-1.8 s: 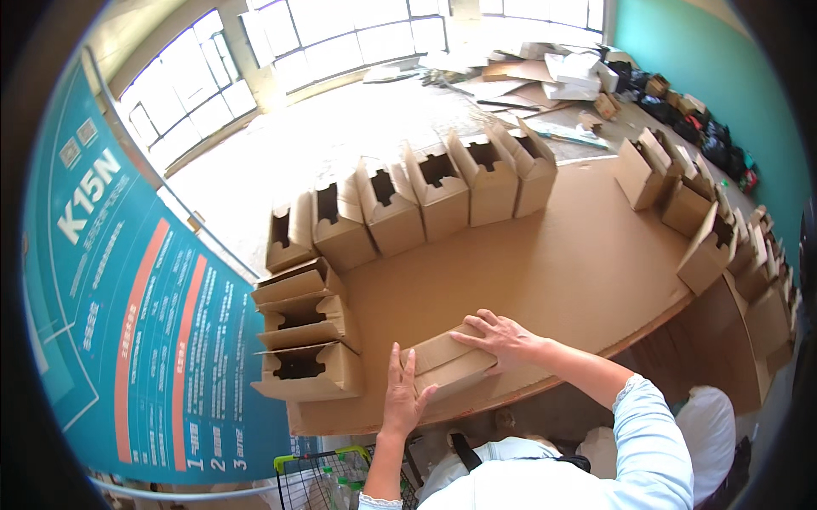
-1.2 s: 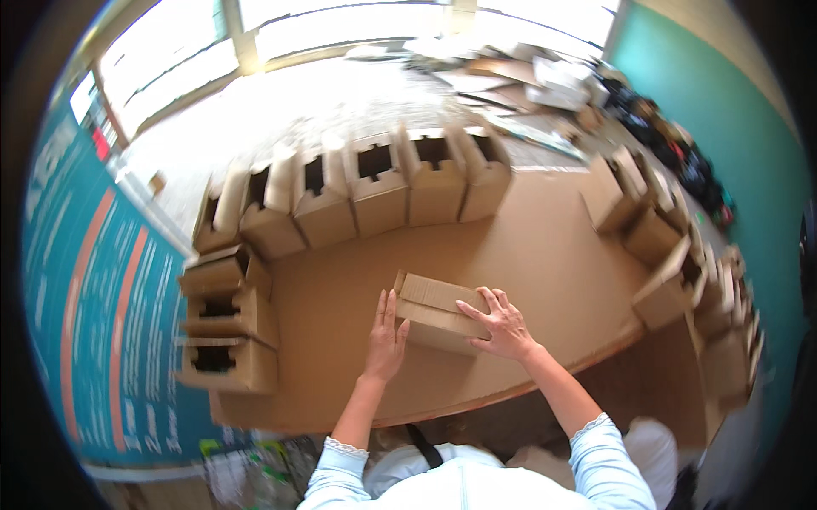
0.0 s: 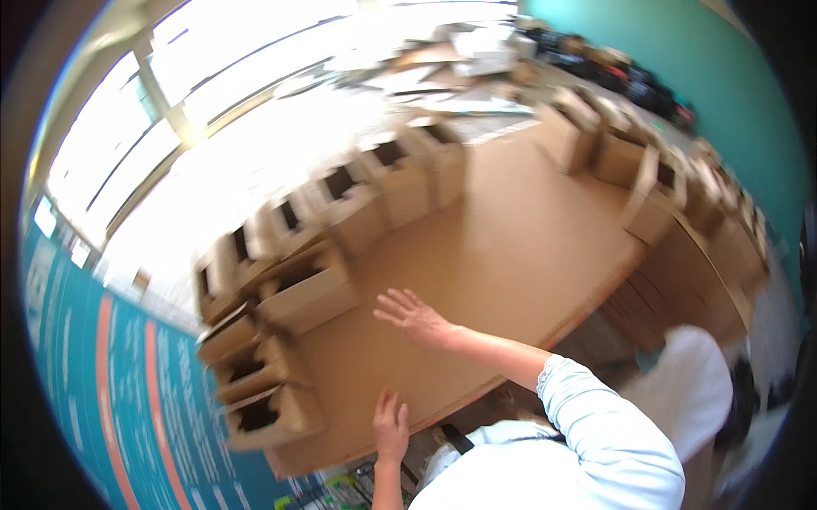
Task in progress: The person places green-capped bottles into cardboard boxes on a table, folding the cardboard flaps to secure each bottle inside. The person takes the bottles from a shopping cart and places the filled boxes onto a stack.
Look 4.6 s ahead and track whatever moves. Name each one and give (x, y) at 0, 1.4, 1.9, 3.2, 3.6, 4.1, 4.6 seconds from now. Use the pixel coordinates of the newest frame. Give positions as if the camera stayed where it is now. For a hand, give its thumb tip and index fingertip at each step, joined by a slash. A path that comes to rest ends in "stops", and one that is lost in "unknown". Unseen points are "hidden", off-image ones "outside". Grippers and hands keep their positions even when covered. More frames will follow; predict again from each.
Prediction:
large brown cardboard box: (652, 198) (510, 284) (466, 308) (449, 326) (467, 327) (479, 314) (465, 324)
clear green-capped bottle: hidden hidden hidden outside (324, 411) (463, 341) (456, 325)
left hand: (404, 407)/(396, 395) (481, 411)/(474, 403) outside outside (343, 443)/(267, 425) (457, 370)/(449, 330) (443, 336)/(439, 334)
right hand: (402, 327)/(377, 312) (546, 305)/(538, 299) (529, 283)/(514, 285) (514, 342)/(507, 334) (522, 342)/(517, 340) (522, 348)/(511, 344) (516, 345)/(505, 339)

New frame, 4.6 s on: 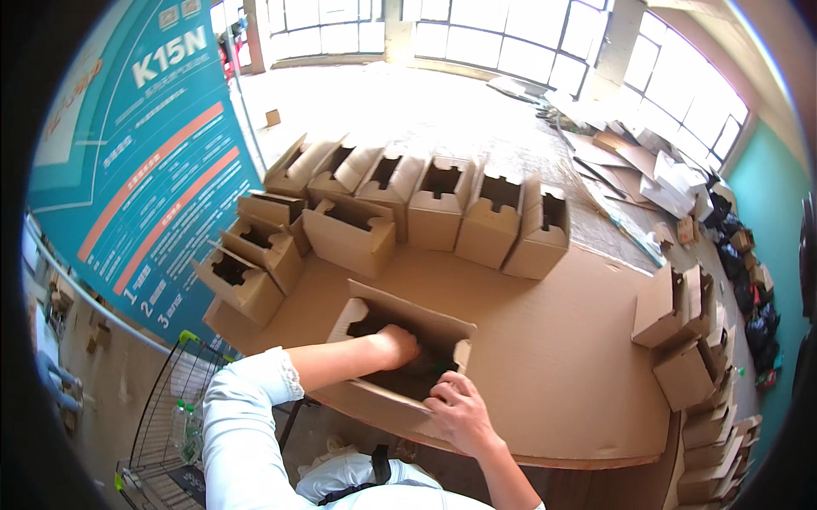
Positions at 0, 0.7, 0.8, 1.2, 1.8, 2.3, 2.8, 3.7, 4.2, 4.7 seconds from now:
large brown cardboard box: (400, 357) (442, 343) (446, 342) (465, 347) (395, 348) (405, 362) (419, 358) (386, 354) (379, 357) (384, 351)
clear green-capped bottle: hidden (187, 424) (187, 424) (196, 432) (166, 365) (415, 341) (393, 355) hidden hidden hidden
left hand: (404, 357)/(404, 353) (172, 434)/(168, 432) (189, 445)/(182, 439) (198, 437)/(185, 429) (178, 366)/(164, 360) (389, 366)/(409, 326) (379, 390)/(383, 374) (357, 343)/(359, 337) (355, 344)/(360, 338) (340, 364)/(338, 340)
right hand: (432, 418)/(428, 405) (502, 365)/(507, 356) (503, 364)/(507, 358) (524, 387)/(520, 374) (459, 404)/(462, 397) (431, 411)/(436, 402) (423, 414)/(427, 413) (449, 334)/(493, 292) (414, 360)/(441, 318) (432, 406)/(432, 337)

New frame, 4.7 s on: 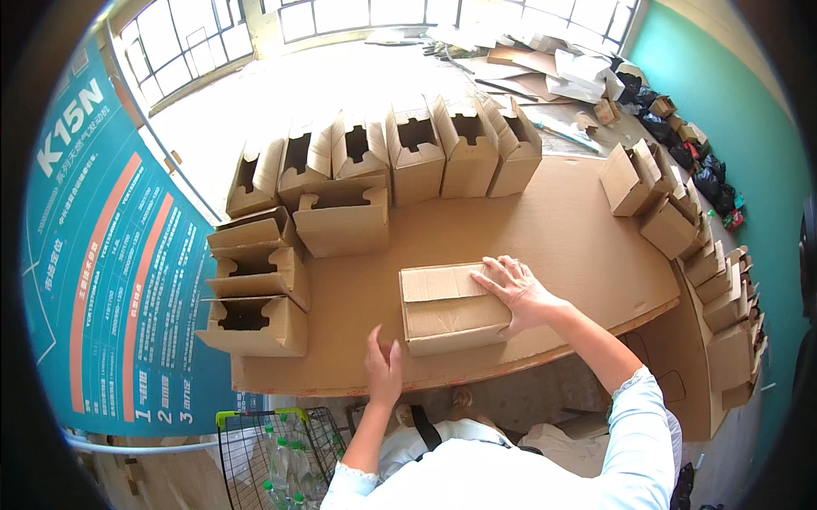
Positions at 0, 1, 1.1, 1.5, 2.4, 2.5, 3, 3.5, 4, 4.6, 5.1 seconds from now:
large brown cardboard box: (454, 306) (443, 196) (444, 203) stops
small brown cardboard box: (624, 181) (624, 181) (624, 181) (624, 181) (627, 190) (615, 191) (545, 279) (452, 320) (468, 309) (448, 326) (454, 330)
clear green-capped bottle: hidden hidden hidden hidden hidden hidden hidden outside outside (241, 506) (480, 315)
left hand: (403, 347)/(385, 326) (414, 262)/(391, 246) (419, 284)/(399, 263) (450, 335)/(444, 310) (478, 348)/(471, 324) (479, 350)/(470, 327) (477, 360)/(470, 340) outside/(299, 507) outside (237, 499)/(216, 502) (452, 344)/(450, 290)
right hand: (506, 334)/(476, 274) (466, 219)/(448, 191) (458, 255)/(448, 226) (573, 326)/(574, 295) (624, 191)/(625, 186) (616, 197)/(617, 191) (578, 289)/(573, 285) (500, 312)/(492, 303) (526, 300)/(523, 285) (485, 345)/(481, 318) (485, 346)/(493, 338)

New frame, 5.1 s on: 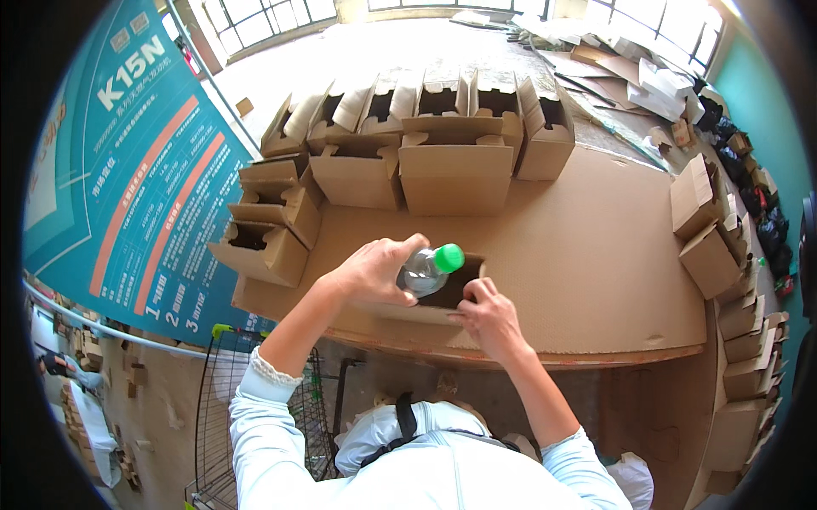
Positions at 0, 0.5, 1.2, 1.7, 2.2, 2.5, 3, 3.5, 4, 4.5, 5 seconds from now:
small brown cardboard box: (428, 293) (404, 286) (405, 280) (399, 284) (353, 211) stops
narrow brown cardboard box: (710, 260) (710, 260) (710, 260) (710, 260) (710, 260) (710, 260) (710, 260) (701, 255) (629, 252) (428, 292) (435, 291)
left hand: (412, 302)/(424, 248) (428, 295)/(431, 278) (379, 292)/(363, 236) (369, 290)/(366, 264) (303, 317)/(302, 303) (324, 343)/(326, 336) (473, 326)/(482, 311) (515, 340)/(527, 315) (534, 332)/(541, 311) (284, 363)/(281, 356) (297, 402)/(287, 399)
right hand: (453, 319)/(464, 313) (446, 319)/(446, 301) (433, 282)/(443, 225) (443, 317)/(427, 265) (380, 233)/(374, 192) (385, 230)/(368, 197) (556, 269)/(552, 244) (703, 269)/(715, 244) (646, 264)/(641, 259) (469, 296)/(439, 292) (483, 315)/(470, 299)

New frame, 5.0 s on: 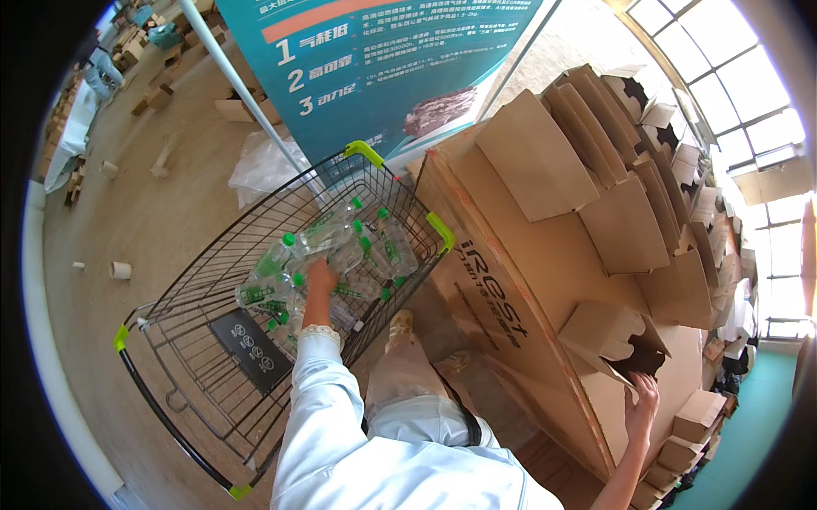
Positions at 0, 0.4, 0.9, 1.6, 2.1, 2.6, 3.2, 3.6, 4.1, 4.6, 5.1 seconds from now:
narrow brown cardboard box: (613, 342) (611, 350) (610, 349) (617, 356) (647, 381) (632, 369) (608, 360) (636, 384) (683, 368) (705, 312) (708, 321)
clear green-capped bottle: hidden (328, 278) (298, 242) (605, 354) (635, 380) hidden hidden hidden hidden hidden hidden
left hand: (337, 275)/(325, 260) (342, 281)/(332, 262) (313, 243)/(302, 231) (595, 370)/(607, 334) (633, 376)/(647, 347) (594, 360)/(643, 320) (560, 360)/(599, 355) (616, 351)/(644, 362) (594, 384)/(615, 373) (586, 380)/(602, 368) (584, 378)/(601, 365)
right hand: (629, 390)/(633, 374) (630, 399)/(631, 385) (614, 387)/(617, 378) (604, 396)/(604, 395) (624, 405)/(650, 393) (618, 374)/(668, 361) (586, 385)/(626, 346) (605, 402)/(640, 390) (671, 371)/(685, 378) (689, 303)/(705, 310) (713, 394)/(723, 406)

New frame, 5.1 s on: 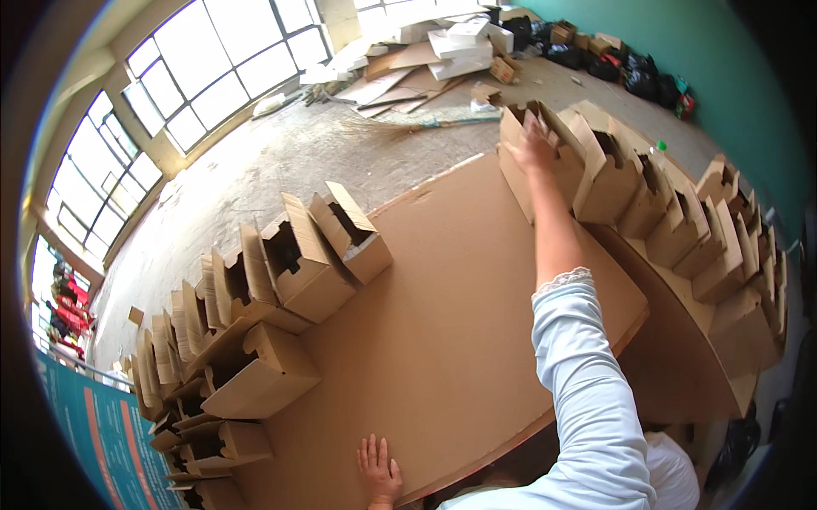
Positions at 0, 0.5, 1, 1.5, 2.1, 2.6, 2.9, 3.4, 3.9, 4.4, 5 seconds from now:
large brown cardboard box: (539, 159) (496, 221) (330, 432) (299, 468) (305, 465) (308, 468) (322, 472) (299, 484) (303, 466) (320, 448) (342, 438)
clear green-capped bottle: hidden hidden hidden hidden outside outside outside (328, 456) (296, 493) hidden hidden
left hand: (395, 463)/(384, 441) (398, 456)/(388, 435) outside/(366, 505) outside outside outside outside (330, 471)/(322, 459) (276, 498)/(272, 482) outside outside
right hand: (504, 143)/(525, 111) (513, 252)/(516, 241) (380, 464)/(377, 464) (331, 484)/(322, 483) (335, 508)/(324, 501) outside/(344, 509) (368, 506)/(364, 505) outside (349, 499)/(343, 501) (358, 467)/(347, 461) (377, 484)/(376, 473)

